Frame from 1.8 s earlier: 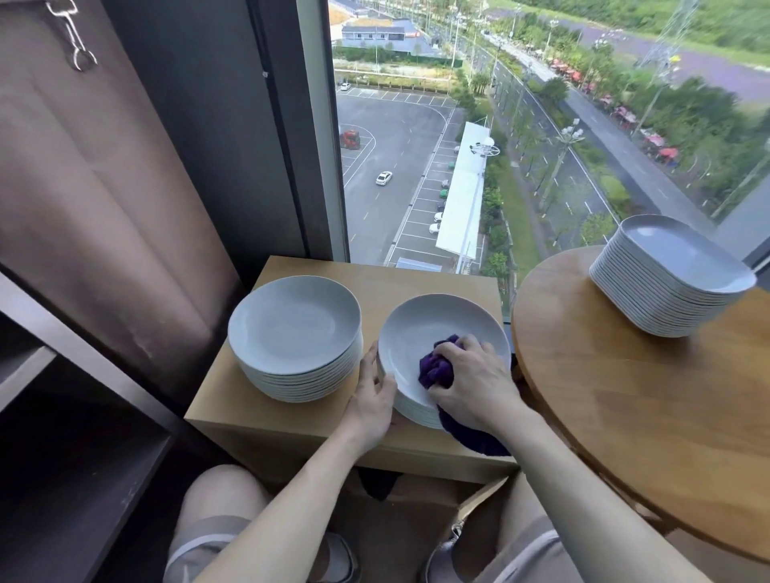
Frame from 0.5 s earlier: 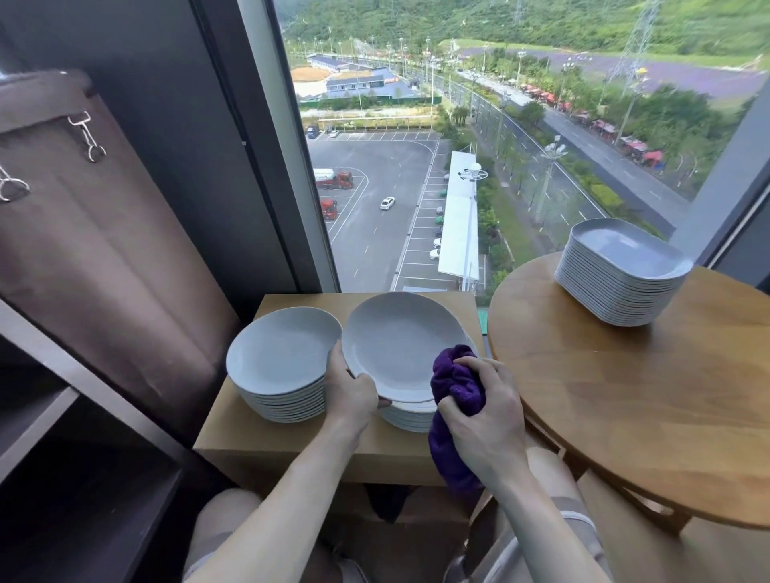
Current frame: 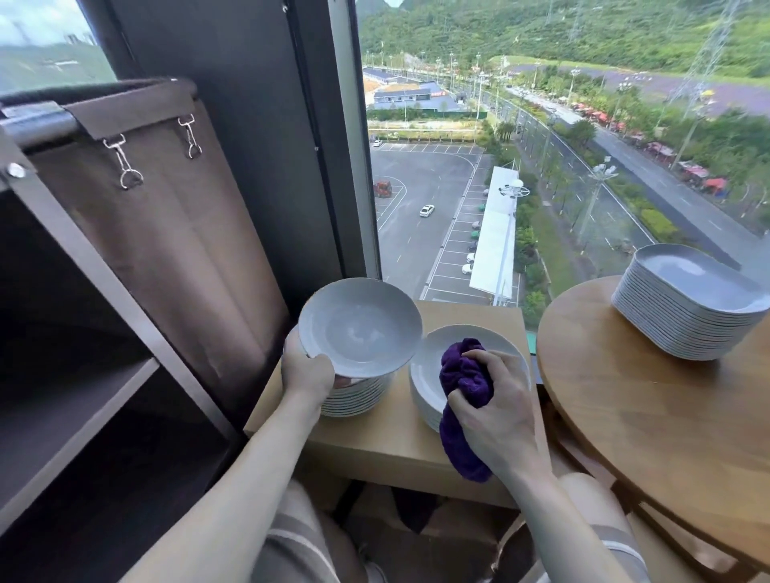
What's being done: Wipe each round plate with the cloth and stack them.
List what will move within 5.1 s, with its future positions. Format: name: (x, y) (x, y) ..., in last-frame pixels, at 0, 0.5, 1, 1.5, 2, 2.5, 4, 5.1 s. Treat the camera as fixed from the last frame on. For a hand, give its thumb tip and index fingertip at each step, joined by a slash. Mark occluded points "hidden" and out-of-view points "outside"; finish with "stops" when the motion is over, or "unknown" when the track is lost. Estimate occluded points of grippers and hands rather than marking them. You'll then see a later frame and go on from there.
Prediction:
purple cloth: (464, 397) (447, 411) (462, 424) (487, 417) (496, 389) (460, 364) (459, 356) (463, 347)
round pale grey plate: (360, 327) (329, 337) (335, 340) stops
left hand: (323, 363)/(320, 321) (292, 370)/(289, 332) (301, 364)/(289, 350) (354, 369)/(359, 352) (432, 401)/(398, 354) (436, 405)/(413, 353) (427, 392)/(409, 356) (430, 390)/(411, 353)
right hand: (453, 392)/(463, 357) (438, 412)/(443, 375) (453, 419)/(459, 384) (480, 407)/(485, 376) (495, 363)/(502, 343) (450, 352)/(461, 330) (437, 366)/(438, 347) (435, 370)/(426, 358)

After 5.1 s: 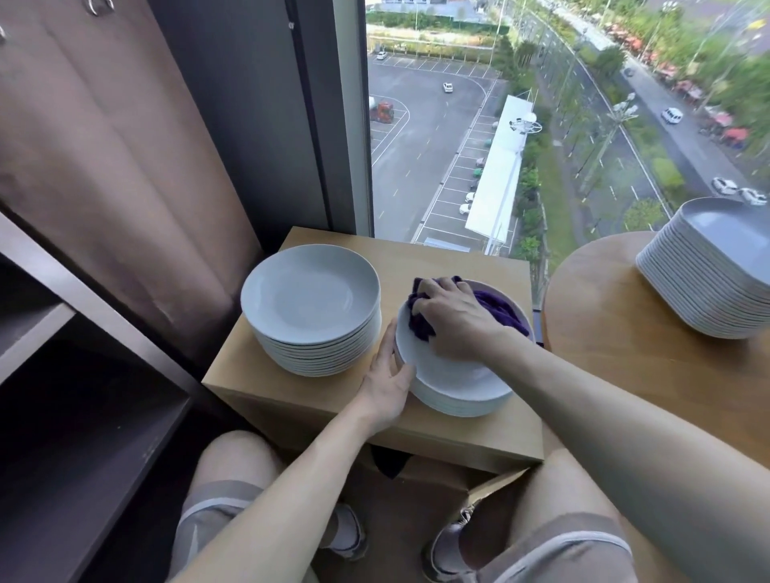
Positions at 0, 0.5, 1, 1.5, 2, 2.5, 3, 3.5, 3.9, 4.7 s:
purple cloth: (463, 309) (474, 307) (467, 370) (441, 322) (493, 372) (480, 366) (475, 367) (512, 384) (443, 313) (496, 385)
round pale grey plate: (463, 340) (463, 340) (463, 340) (463, 340) (463, 340) (463, 340) (466, 340) (443, 331) (340, 292) (299, 285)
left hand: (420, 359)/(401, 311) (421, 358)/(400, 311) (416, 359)/(398, 310) (414, 360)/(397, 319) (417, 364)/(400, 321) (425, 355)/(398, 361) (409, 349)/(398, 352) (387, 340)/(394, 322) (280, 310)/(286, 293) (248, 303)/(245, 292)
right hand: (428, 334)/(418, 317) (453, 325)/(455, 303) (455, 373)/(451, 349) (427, 324)/(428, 296) (462, 364)/(475, 336) (454, 363)/(467, 336) (454, 357)/(463, 331) (493, 352)/(496, 322) (424, 283)/(426, 253) (486, 355)/(482, 332)

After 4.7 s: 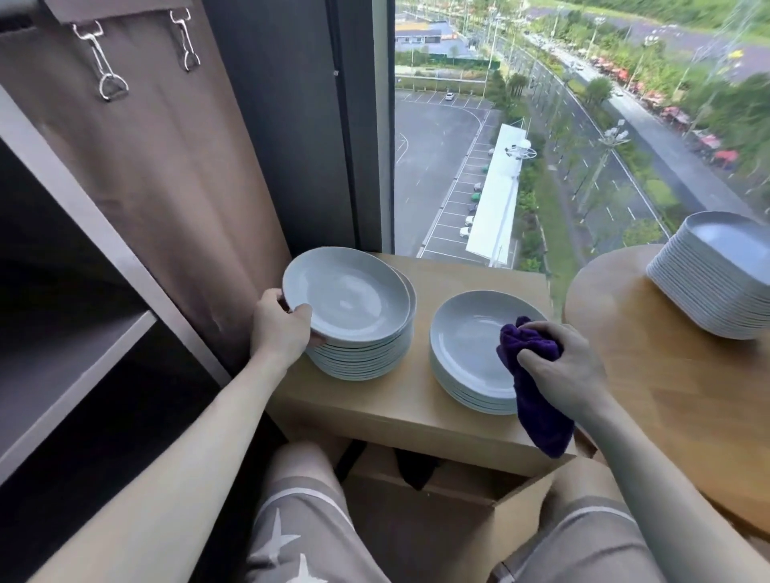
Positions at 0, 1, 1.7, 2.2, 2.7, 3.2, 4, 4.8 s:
purple cloth: (533, 379) (510, 369) (515, 335) (459, 332) (487, 368) (499, 324) (523, 372) (471, 352)
left hand: (303, 311)/(299, 301) (468, 372)/(433, 325) (470, 374)/(433, 318) (472, 374)/(433, 318) (479, 381)/(433, 321) (478, 379)/(434, 321) (453, 357)/(435, 321) (446, 341)/(433, 322)
right hand: (521, 352)/(517, 331) (490, 371)/(500, 333) (502, 327)/(520, 302) (442, 337)/(441, 312) (479, 378)/(465, 355) (481, 329)/(482, 306) (516, 373)/(506, 370) (458, 360)/(441, 344)

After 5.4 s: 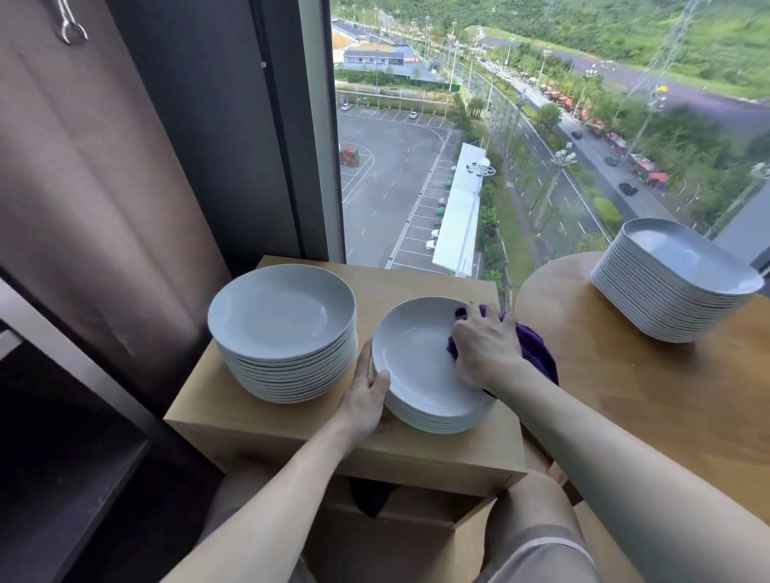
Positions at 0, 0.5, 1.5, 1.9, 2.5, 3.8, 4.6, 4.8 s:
purple cloth: (505, 349) (406, 365) (440, 344) (430, 377) (465, 364) (465, 383) (431, 390) (435, 391)
round pale grey plate: (438, 357) (438, 357) (438, 357) (438, 357) (438, 357) (426, 340) (267, 289) (276, 297)
left hand: (391, 366)/(377, 330) (383, 359)/(376, 335) (385, 362)/(378, 331) (384, 364)/(379, 333) (398, 365)/(394, 346) (376, 339)/(384, 306) (208, 322)/(199, 291) (211, 315)/(209, 289)
right hand: (462, 343)/(464, 334) (392, 366)/(389, 354) (414, 355)/(406, 328) (421, 391)/(406, 380) (440, 365)/(447, 348) (449, 382)/(450, 345) (418, 386)/(418, 348) (422, 388)/(422, 349)

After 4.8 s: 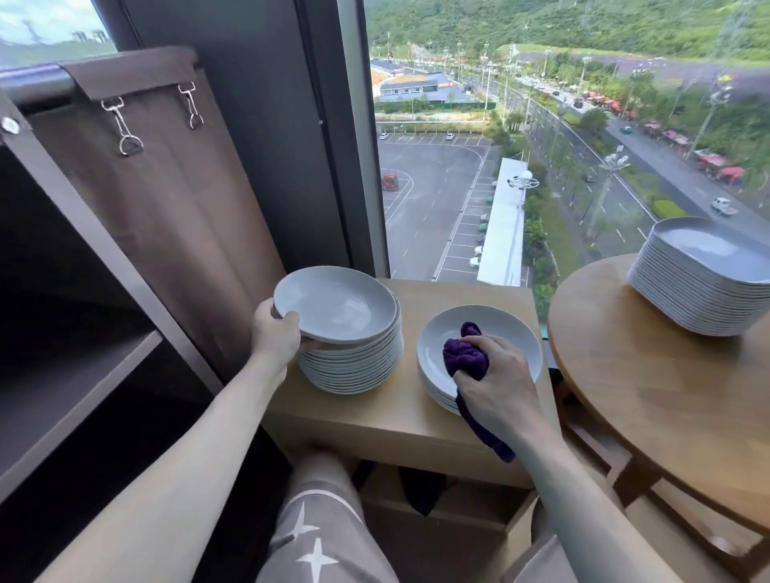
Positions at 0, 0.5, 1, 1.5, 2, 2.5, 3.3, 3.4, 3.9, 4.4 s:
purple cloth: (470, 375) (477, 388) (509, 379) (510, 355) (476, 339) (451, 360) (502, 364) (507, 372) (453, 371) (495, 360)
left hand: (288, 318)/(285, 299) (289, 329)/(295, 329) (398, 361)/(403, 348) (444, 379)/(415, 340) (445, 380)/(417, 340) (450, 379)/(416, 339) (452, 385)/(419, 335) (453, 384)/(418, 335) (457, 397)/(418, 338) (454, 390)/(417, 336)
right hand: (459, 372)/(458, 341) (467, 383)/(462, 355) (501, 367)/(498, 342) (503, 352)/(503, 327) (462, 334)/(467, 306) (455, 372)/(419, 358) (486, 361)/(490, 338) (494, 371)/(488, 343) (441, 369)/(431, 340) (476, 348)/(468, 323)

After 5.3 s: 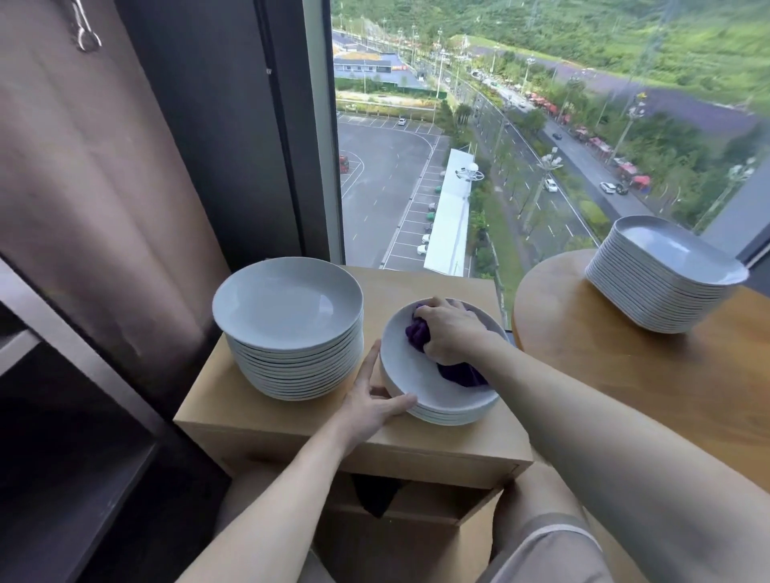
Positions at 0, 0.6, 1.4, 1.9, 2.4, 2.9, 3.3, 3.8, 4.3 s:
purple cloth: (439, 345) (445, 390) (479, 374) (459, 387) (458, 398) (483, 410) (494, 402) (466, 416) (464, 426)
round pale grey plate: (444, 353) (444, 353) (444, 353) (444, 353) (445, 347) (443, 347) (420, 298) (298, 273) (287, 285)
left hand: (421, 398)/(384, 335) (422, 398)/(384, 335) (416, 397)/(380, 336) (411, 378)/(386, 343) (401, 375)/(401, 337) (402, 353)/(391, 321) (366, 300)/(359, 262) (242, 300)/(232, 273) (230, 308)/(229, 279)
right hand: (430, 344)/(416, 319) (424, 391)/(414, 366) (464, 373)/(460, 350) (435, 389)/(434, 355) (444, 413)/(458, 365) (469, 415)/(487, 365) (479, 404)/(505, 348) (452, 417)/(472, 365) (450, 424)/(468, 376)

